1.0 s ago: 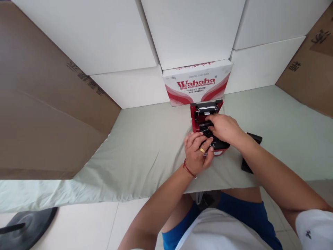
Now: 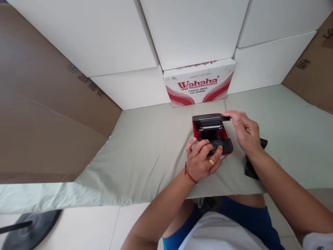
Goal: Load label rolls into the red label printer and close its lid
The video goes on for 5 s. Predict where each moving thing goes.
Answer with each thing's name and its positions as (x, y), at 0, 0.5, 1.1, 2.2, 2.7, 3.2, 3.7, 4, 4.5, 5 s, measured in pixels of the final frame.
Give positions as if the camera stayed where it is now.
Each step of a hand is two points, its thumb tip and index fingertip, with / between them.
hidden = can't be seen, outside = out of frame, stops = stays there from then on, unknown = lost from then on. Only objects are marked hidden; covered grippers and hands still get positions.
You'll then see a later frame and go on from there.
black label roll with white core: (209, 135) (209, 135) (209, 135) (209, 135) (209, 135) (209, 135) (209, 135) (209, 130) (250, 128) (237, 139)
left hand: (219, 155)/(225, 149) (219, 156)/(225, 149) (202, 151)/(197, 135) (200, 134)/(188, 118) (201, 143)/(189, 119) (200, 140)/(192, 119) (199, 131)/(195, 121) stops
right hand: (234, 117)/(222, 116) (230, 132)/(220, 137) (221, 154)/(214, 151) (219, 154)/(216, 153) (227, 154)/(223, 156) (236, 128)/(228, 135) (213, 129)/(211, 131) (213, 130)/(208, 124) (247, 128)/(245, 124) (258, 139)/(253, 137)

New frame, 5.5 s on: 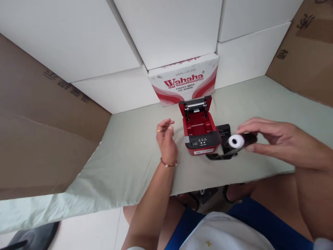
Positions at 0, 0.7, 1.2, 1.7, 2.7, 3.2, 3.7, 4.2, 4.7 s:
black label roll with white core: (242, 141) (211, 180) (199, 126) (196, 125) hidden hidden hidden hidden (200, 127)
left hand: (173, 127)/(170, 123) (210, 183)/(215, 162) (212, 165)/(214, 152) (205, 154)/(209, 145) (205, 155)/(213, 145) (204, 155)/(213, 145) (180, 140)/(171, 124) (189, 139)/(177, 113) (190, 137)/(178, 115)
right hand: (244, 148)/(235, 136) (214, 183)/(201, 173) (202, 124)/(197, 121) (198, 124)/(193, 120) (215, 130)/(206, 127) (216, 131)/(205, 129) (213, 150)/(206, 144) (215, 148)/(207, 144) (215, 145)/(208, 142)

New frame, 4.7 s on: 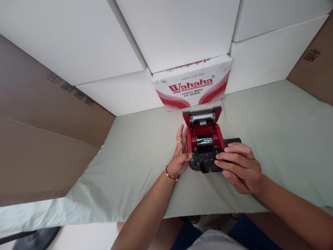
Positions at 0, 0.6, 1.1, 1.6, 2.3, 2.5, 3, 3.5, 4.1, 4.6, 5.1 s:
black label roll with white core: (233, 142) (233, 142) (233, 142) (233, 142) (265, 144) (212, 139) (202, 136) (202, 143) hidden hidden hidden
black label roll with white core: (207, 142) (204, 141) (205, 141) (261, 148) (262, 154) stops
left hand: (195, 154)/(183, 124) (191, 140)/(189, 131) (191, 139)/(190, 132) (183, 138)/(178, 139) (176, 137)/(176, 148) (181, 155)/(184, 151) (207, 168)/(213, 161) (210, 171)/(215, 164) (211, 170)/(217, 166) (212, 171)/(217, 166) (190, 152)/(181, 129)
right hand: (224, 168)/(215, 164) (211, 138)/(209, 139) (212, 142)/(208, 135) (258, 142)/(255, 138) (267, 145)/(258, 132) (218, 145)/(212, 135) (206, 136)/(203, 133) (226, 98)/(223, 90) (223, 144)/(212, 132) (224, 150)/(214, 138) (224, 163)/(214, 160)

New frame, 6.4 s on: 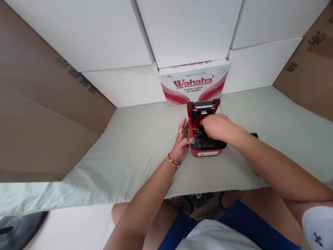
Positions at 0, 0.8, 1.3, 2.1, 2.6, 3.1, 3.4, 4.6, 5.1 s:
black label roll with white core: (201, 131) (203, 126) (245, 122) (234, 153) stops
black label roll with white core: (254, 136) (254, 136) (254, 136) (249, 138) (251, 134) (223, 133) (216, 135) (203, 125) (203, 127)
left hand: (193, 138)/(186, 118) (192, 139)/(190, 120) (192, 138)/(190, 121) (191, 138)/(190, 121) (191, 135)/(185, 123) (229, 179)/(244, 173) (222, 174)/(235, 165) (213, 151)/(220, 148) (208, 151)/(213, 142)
right hand: (205, 128)/(204, 131) (206, 124)/(204, 120) (251, 123)/(244, 117) (240, 132)/(250, 131) (252, 123)/(238, 131) (209, 127)/(215, 131) (214, 135)/(208, 130) (205, 123)/(200, 120) (212, 124)/(209, 126)

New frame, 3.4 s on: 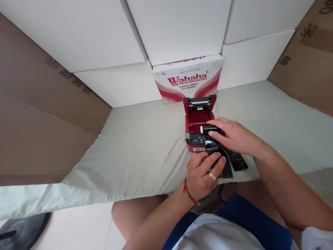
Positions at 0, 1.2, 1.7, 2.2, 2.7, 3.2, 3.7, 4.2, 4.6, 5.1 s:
black label roll with white core: (210, 130) (198, 122) stops
left hand: (217, 168)/(229, 158) (209, 146)/(215, 143) (203, 146)/(208, 137) (207, 152)/(215, 143) (206, 150)/(213, 145) (193, 141)/(197, 132) (188, 132)/(181, 111) (190, 135)/(178, 113) (183, 127)/(183, 115) (188, 125)/(186, 118)
right hand: (209, 131)/(203, 126) (201, 120)/(195, 117) (207, 120)/(204, 122) (198, 121)/(202, 128) (208, 94)/(203, 95) (211, 127)/(202, 128) (212, 147)/(202, 143) (212, 146)/(203, 146) (204, 121)/(203, 126) (201, 123)/(199, 120)

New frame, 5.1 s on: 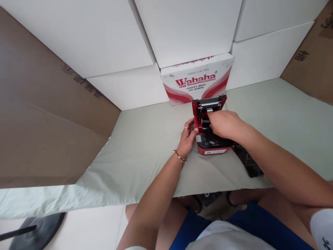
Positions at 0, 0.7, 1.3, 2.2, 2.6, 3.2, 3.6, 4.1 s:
black label roll with white core: (246, 157) (246, 157) (257, 130) (208, 127) (209, 127) hidden hidden hidden
black label roll with white core: (207, 125) (261, 140) (271, 135) stops
left hand: (197, 128)/(195, 119) (196, 128)/(194, 121) (186, 128)/(185, 122) (214, 149)/(217, 138) (216, 151)/(222, 143) (206, 147)/(202, 130) (192, 133)/(193, 126) (198, 138)/(184, 116)
right hand: (210, 125)/(207, 122) (250, 136)/(243, 134) (250, 133)/(238, 127) (212, 118)/(208, 121) (224, 101)/(219, 94) (230, 127)/(218, 129) (230, 127)/(219, 127) (226, 151)/(218, 147)

